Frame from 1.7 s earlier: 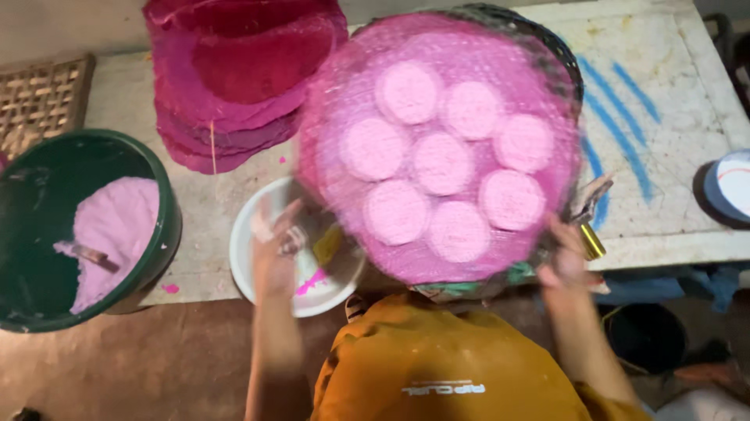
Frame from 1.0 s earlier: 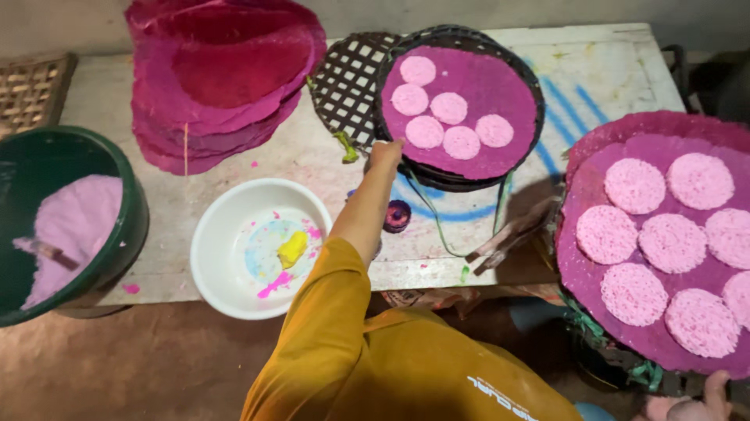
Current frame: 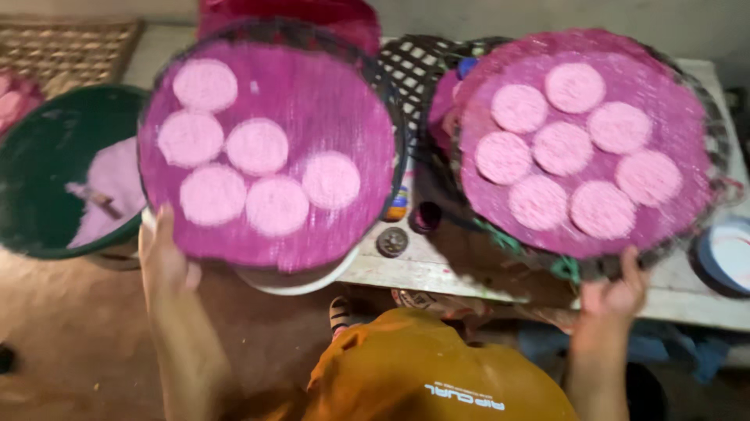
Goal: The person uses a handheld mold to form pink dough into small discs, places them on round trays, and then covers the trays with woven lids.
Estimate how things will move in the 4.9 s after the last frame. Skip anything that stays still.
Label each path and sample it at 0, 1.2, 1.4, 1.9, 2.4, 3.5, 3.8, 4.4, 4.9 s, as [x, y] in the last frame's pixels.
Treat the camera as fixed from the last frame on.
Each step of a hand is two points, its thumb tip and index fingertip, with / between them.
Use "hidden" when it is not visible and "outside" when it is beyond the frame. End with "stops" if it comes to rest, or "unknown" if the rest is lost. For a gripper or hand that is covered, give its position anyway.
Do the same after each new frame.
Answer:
round woven tray with magenta liner and eight pink discs: [580, 146] [314, 96] stops
black-rimmed woven tray with magenta liner, partly filled with discs: [270, 152] [243, 225] stops
white plastic ring mold: hidden [115, 292] [196, 251] [312, 218] hidden [207, 229] stops
wooden hand press with brass barrel: [563, 245] [563, 245] [563, 245] [547, 239] [305, 225] [60, 299] outside outside outside
wooden-handled dough spatula: [98, 200] [98, 200] [98, 200] [98, 200] [98, 200] [98, 200] [184, 211] [221, 197] [231, 211]
left hand: [169, 210]/[166, 194] [151, 272]/[149, 282] [224, 264]/[226, 264] [308, 238]/[316, 229] [297, 265]/[285, 211] [2, 346]/[62, 311] [34, 250]/[22, 239] [4, 213]/outside outside
right hand: [628, 248]/[642, 226] [468, 175]/[473, 160] [525, 232]/[541, 218] [517, 246]/[519, 238] [370, 244]/[352, 256] [117, 188]/[88, 205] [96, 221]/[80, 196] [165, 203]/[132, 203] [152, 212]/[134, 213]

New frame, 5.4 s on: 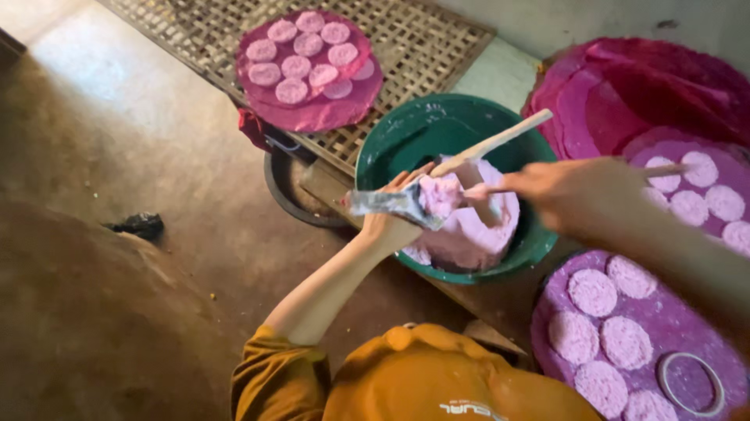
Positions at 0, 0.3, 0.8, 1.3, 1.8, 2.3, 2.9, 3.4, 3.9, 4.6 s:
wooden hand press with brass barrel: [416, 196] [407, 185] [402, 145] [416, 175] [405, 199] [409, 201] [412, 190] [405, 147] [394, 114] [648, 306]
wooden-handled dough spatula: [516, 185] [532, 212] [498, 243] [533, 214] [523, 225] [517, 219] [512, 208] [475, 237] [477, 220] [494, 185]
left hand: [445, 216]/[435, 182] [426, 195]/[419, 170] [418, 165]/[391, 114] [424, 179]/[414, 131] [397, 183]/[417, 172] [420, 194]/[435, 186] [409, 173]/[424, 157] [420, 159]/[399, 110] [410, 133]/[391, 99] [576, 315]/[585, 285]
right hand: [546, 202]/[503, 191] [562, 231]/[519, 208] [502, 248]/[500, 221] [533, 225]/[526, 211] [527, 243]/[506, 218] [499, 232]/[487, 219] [501, 218]/[491, 206] [488, 246]/[485, 224] [485, 237]/[475, 225] outside

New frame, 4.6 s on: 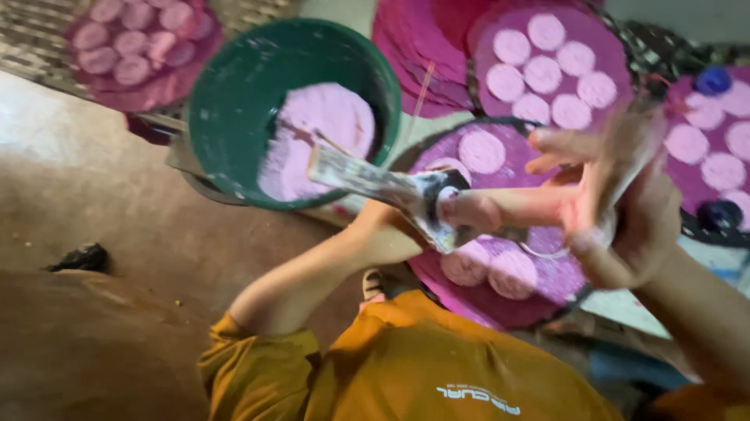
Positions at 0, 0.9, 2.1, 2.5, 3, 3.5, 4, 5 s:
white plastic ring mold: [544, 235] [502, 212] [501, 223] [501, 223] [501, 223] [501, 223] [501, 223] [508, 175]
wooden hand press with brass barrel: [492, 205] [633, 185] [530, 199] [529, 200] [521, 189] [536, 185] [567, 189] [663, 194]
left hand: [455, 235]/[457, 204] [468, 229]/[483, 210] [428, 134]/[454, 135] [430, 133]/[455, 138] [427, 117]/[454, 118] [450, 106]/[475, 108] [486, 129]/[496, 119] [494, 191]/[491, 171]
right hand: [572, 210]/[646, 137] [685, 272]/[613, 227] [589, 217]/[572, 249] [580, 216]/[571, 248] [566, 216]/[561, 245] [589, 207]/[582, 239] [620, 232]/[582, 248] [731, 264]/[636, 241]

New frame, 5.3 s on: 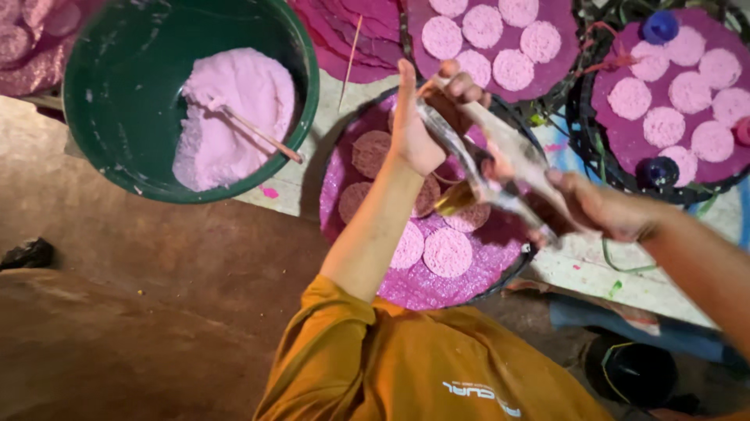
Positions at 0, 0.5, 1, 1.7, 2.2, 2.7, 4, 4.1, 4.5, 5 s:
white plastic ring mold: [451, 161] [451, 161] [451, 161] [451, 161] [451, 161] [455, 183] [460, 183] [459, 184] [457, 181] [452, 179]
wooden hand press with brass barrel: [492, 170] [464, 131] [453, 115] [469, 108] [489, 109] [592, 157] [656, 210] stops
left hand: [399, 64]/[452, 72] [360, 66]/[385, 86] [355, 46]/[378, 67] [380, 48]/[397, 63] [425, 107]/[446, 121] [447, 192]/[461, 167] [475, 204]/[475, 166] [472, 201]/[481, 175] [464, 197]/[472, 170] [468, 200]/[448, 141]
right hand: [552, 172]/[531, 213] [500, 136]/[517, 176] [484, 127]/[493, 141] [498, 119]/[507, 138] [527, 128]/[523, 155] [617, 216]/[562, 206] [659, 269]/[607, 229] stops

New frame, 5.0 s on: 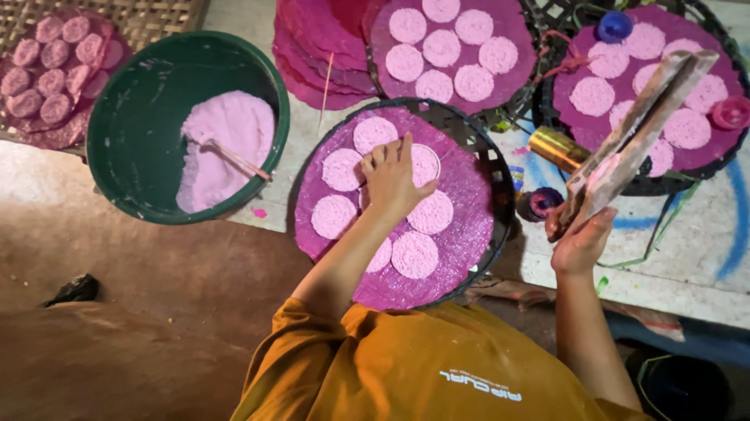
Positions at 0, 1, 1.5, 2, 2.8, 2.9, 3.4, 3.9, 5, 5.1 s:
white plastic ring mold: [416, 166] [442, 170] [398, 181] stops
wooden hand press with brass barrel: [609, 161] [607, 166] [365, 307] [160, 320] [72, 167] [70, 167] [71, 161] [138, 178] [124, 147] [130, 151]
wooden-handled dough spatula: [237, 159] [237, 159] [237, 159] [237, 159] [202, 139] [202, 136] [206, 187] [203, 145] [206, 185] [198, 138]
left hand: [435, 184]/[405, 132] [424, 198]/[430, 163] [364, 304]/[392, 270] [136, 326]/[172, 296] [96, 160]/[38, 141] [93, 156]/[55, 138] [97, 157]/[44, 133] [165, 181]/[118, 128] [146, 147]/[122, 124] [161, 156]/[139, 126]
right hand: [620, 215]/[575, 189] [612, 226]/[572, 198] [389, 323]/[382, 255] [218, 341]/[240, 310] [234, 144]/[232, 138] [239, 143]/[230, 142] [248, 186]/[231, 192] [240, 142]/[243, 145] [246, 197]/[242, 176] [244, 159]/[240, 145]

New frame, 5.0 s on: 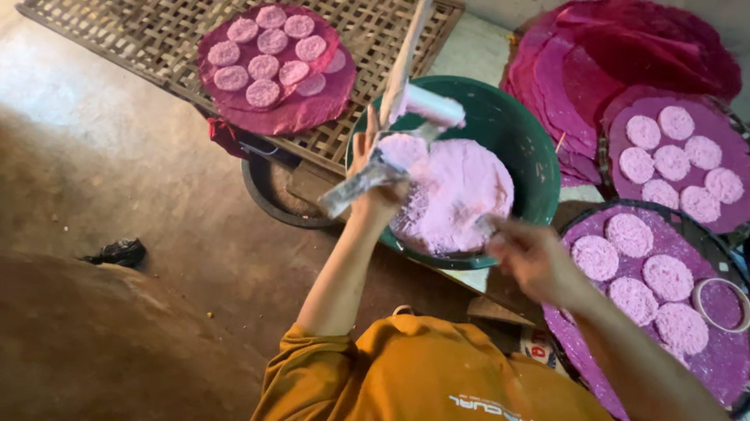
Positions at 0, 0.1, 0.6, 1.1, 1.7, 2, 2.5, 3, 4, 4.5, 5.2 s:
black-rimmed woven tray with magenta liner, partly filled with discs: [648, 306] [648, 306] [648, 306] [648, 306] [648, 306] [648, 306] [648, 306] [648, 306] [648, 306] [648, 306] [575, 258]
wooden hand press with brass barrel: [393, 152] [398, 157] [428, 179] [395, 189] [403, 190] [415, 191] [396, 149] [388, 125] [570, 350] [605, 307] outside
wooden-handled dough spatula: [490, 227] [500, 179] [506, 189] [503, 208] [497, 196] [512, 210] [452, 215] [455, 218] [429, 178] stops
left hand: [410, 158]/[405, 132] [421, 172]/[420, 139] [427, 170]/[422, 126] [416, 203]/[417, 171] [414, 194]/[409, 145] [431, 203]/[424, 155] [405, 157]/[395, 123] [381, 125]/[370, 94] [542, 360]/[566, 334] [541, 289]/[550, 243] [488, 195]/[500, 164]
right hand: [494, 244]/[486, 217] [503, 204]/[492, 187] [511, 200]/[506, 195] [549, 223]/[527, 208] [527, 214]/[526, 205] [465, 216]/[466, 208] [463, 235]/[456, 205] [465, 238]/[462, 218] [621, 395]/[673, 386] [641, 412]/[611, 327] outside/[737, 371]

